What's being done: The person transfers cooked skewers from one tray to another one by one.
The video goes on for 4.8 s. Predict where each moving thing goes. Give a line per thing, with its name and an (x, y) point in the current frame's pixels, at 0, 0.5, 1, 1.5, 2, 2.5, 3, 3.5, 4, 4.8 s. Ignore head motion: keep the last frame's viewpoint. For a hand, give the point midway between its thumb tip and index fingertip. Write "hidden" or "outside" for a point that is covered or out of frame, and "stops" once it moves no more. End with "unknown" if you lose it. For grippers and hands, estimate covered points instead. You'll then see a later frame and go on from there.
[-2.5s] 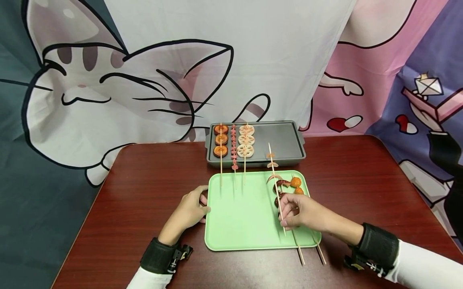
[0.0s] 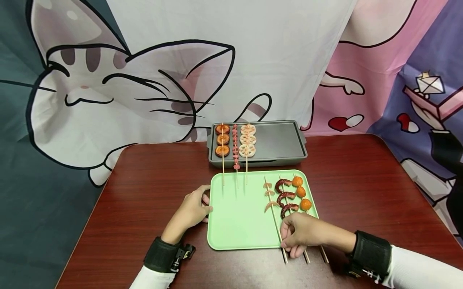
left hand: (207, 197) (207, 197) (207, 197) (208, 197) (207, 198) (207, 197) (207, 197) (206, 195) (209, 176) (234, 166)
right hand: (276, 245) (278, 233) (291, 203) (304, 177) (306, 186) (304, 194) stops

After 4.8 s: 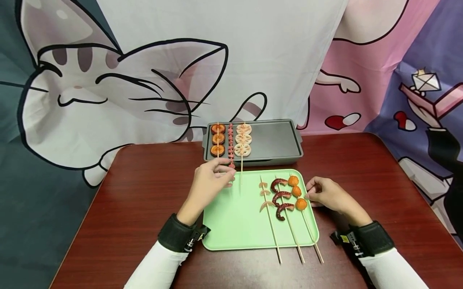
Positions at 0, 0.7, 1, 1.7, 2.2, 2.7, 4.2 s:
lotus root slice skewer: (242, 150) (242, 150) (242, 151) (244, 151) (250, 150) (251, 154) (243, 187)
left hand: (228, 166) (239, 168) (239, 167) (241, 165) (245, 169) (248, 178) (241, 218)

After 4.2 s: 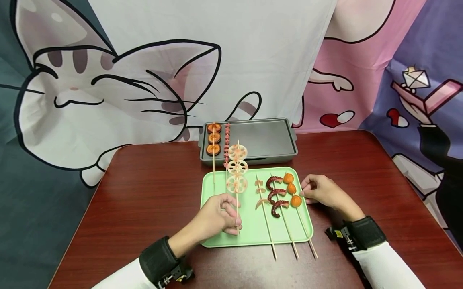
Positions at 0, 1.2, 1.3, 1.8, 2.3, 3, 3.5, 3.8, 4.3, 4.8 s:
lotus root slice skewer: (237, 185) (243, 208) (244, 209) stops
left hand: (235, 215) (242, 234) (242, 236) (245, 237) (244, 240) (239, 212) (221, 183) (215, 171) (223, 169) (225, 172)

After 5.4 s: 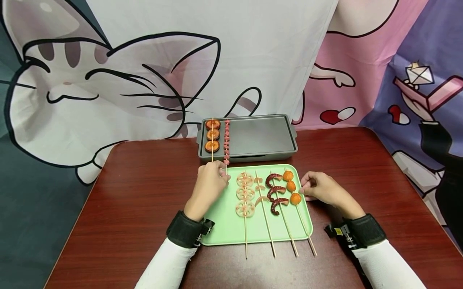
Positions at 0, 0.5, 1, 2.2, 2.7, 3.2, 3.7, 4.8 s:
red diced meat skewer: (226, 149) (229, 148) (234, 149) (233, 158) (237, 168) (233, 179) (230, 197) (228, 209)
left hand: (221, 171) (224, 171) (230, 175) (230, 191) (230, 203) (228, 216) (227, 235) (225, 242)

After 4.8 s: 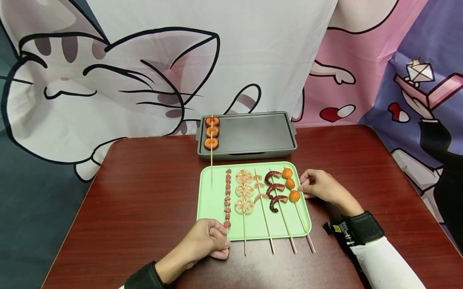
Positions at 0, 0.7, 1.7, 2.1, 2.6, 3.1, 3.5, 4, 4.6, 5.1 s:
left hand: (223, 239) (224, 241) (215, 218) (197, 182) (182, 155) (191, 154) (201, 156) (207, 158) (207, 161) (207, 167)

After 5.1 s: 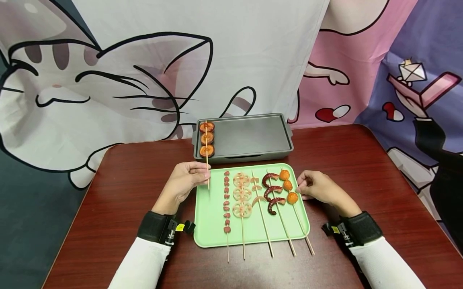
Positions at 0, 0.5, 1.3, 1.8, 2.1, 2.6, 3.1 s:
orange-brown mushroom skewer: (207, 152) (203, 156) (208, 177) (207, 190) (208, 201) (208, 210) (209, 210)
left hand: (203, 171) (201, 180) (202, 206) (201, 220) (201, 231) (202, 238) (202, 238)

